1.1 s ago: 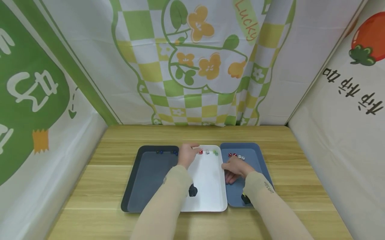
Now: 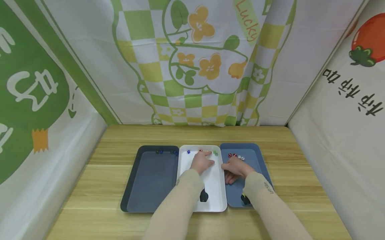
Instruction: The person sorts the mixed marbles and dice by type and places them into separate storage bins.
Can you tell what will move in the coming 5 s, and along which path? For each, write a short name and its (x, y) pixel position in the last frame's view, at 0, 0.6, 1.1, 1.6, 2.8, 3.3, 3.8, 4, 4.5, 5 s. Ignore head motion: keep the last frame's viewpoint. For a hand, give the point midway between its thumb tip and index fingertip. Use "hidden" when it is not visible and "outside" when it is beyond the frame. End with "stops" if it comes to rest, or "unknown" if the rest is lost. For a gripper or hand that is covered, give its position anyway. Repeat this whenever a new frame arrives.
left hand: (207, 155) (210, 157) (211, 160) (212, 164) (205, 153) (197, 146) (189, 142) (183, 142) (172, 142) (165, 147)

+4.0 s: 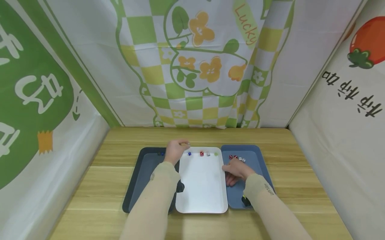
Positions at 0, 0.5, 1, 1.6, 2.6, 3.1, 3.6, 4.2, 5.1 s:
left hand: (184, 143) (174, 144) (166, 149) (165, 152) (165, 156) (166, 156) (164, 154) (166, 146) (185, 141)

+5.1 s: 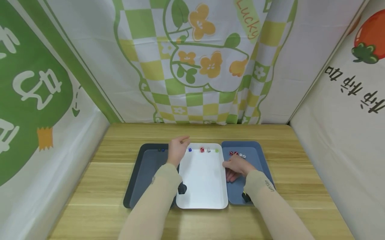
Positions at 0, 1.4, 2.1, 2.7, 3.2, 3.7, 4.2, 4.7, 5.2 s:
yellow-green glass marble: (217, 151) (217, 151) (217, 151) (217, 151) (217, 151) (217, 155) (217, 159) (213, 160) hidden
left hand: (185, 138) (202, 149) (208, 152) (210, 152) (212, 154) (214, 158) (213, 161) (208, 159) (201, 153)

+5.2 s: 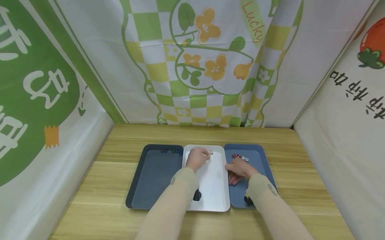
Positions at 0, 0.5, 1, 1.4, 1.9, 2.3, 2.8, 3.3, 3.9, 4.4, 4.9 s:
left hand: (204, 155) (196, 150) (184, 145) (177, 143) (170, 145) (167, 148) (165, 150) (164, 152) stops

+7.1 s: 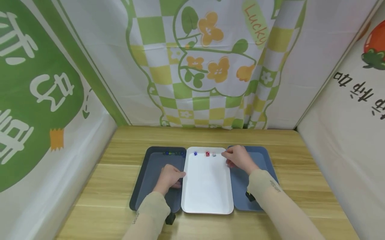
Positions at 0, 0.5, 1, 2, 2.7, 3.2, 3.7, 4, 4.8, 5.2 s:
white die: (214, 154) (214, 154) (214, 154) (215, 155) (213, 159) (212, 162) (210, 159) (211, 157) (236, 154) (248, 156)
right hand: (217, 156) (209, 152) (208, 153) (209, 157) (207, 160) (207, 163) (204, 160) (206, 157) (229, 153) (241, 154)

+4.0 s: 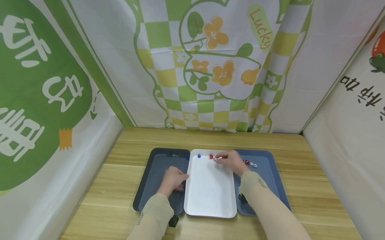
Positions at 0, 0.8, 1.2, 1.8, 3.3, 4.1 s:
white die: (215, 159) (240, 157) (252, 159) (259, 161) (263, 167) hidden
right hand: (209, 159) (233, 156) (245, 157) (251, 161) (255, 167) (230, 151)

